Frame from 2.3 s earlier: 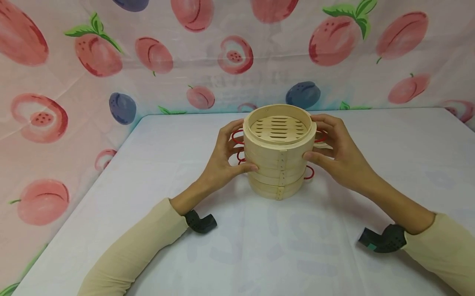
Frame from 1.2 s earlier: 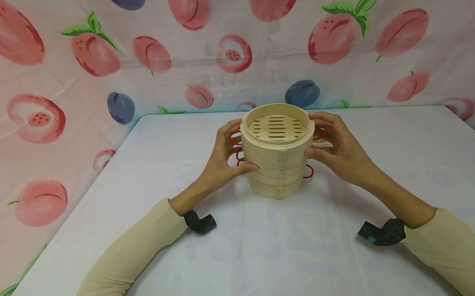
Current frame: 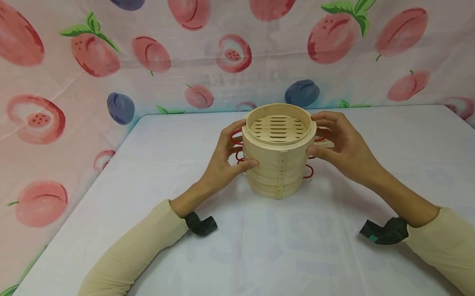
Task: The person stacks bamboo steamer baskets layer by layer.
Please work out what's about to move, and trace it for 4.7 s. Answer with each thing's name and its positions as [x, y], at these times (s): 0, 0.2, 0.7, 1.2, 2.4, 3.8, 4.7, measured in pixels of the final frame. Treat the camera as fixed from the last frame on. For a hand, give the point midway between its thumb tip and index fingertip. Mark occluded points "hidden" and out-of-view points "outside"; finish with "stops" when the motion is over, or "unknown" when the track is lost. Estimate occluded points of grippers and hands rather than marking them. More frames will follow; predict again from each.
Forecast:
right hand: [311, 135] [311, 134] [311, 134] [311, 134] [314, 130] [329, 142] [328, 145]

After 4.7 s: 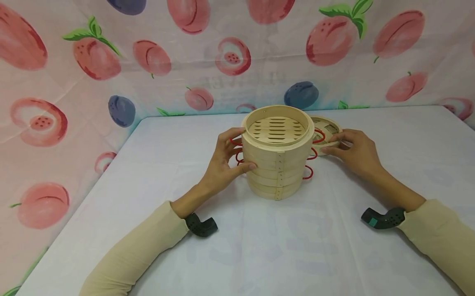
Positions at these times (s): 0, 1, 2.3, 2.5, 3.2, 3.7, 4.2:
woven bamboo steamer lid: [321, 135] [324, 108] [315, 89] [307, 94] [292, 104] [287, 107] [278, 112]
right hand: [327, 146] [343, 117] [342, 96] [336, 101] [322, 110] [316, 113] [311, 120]

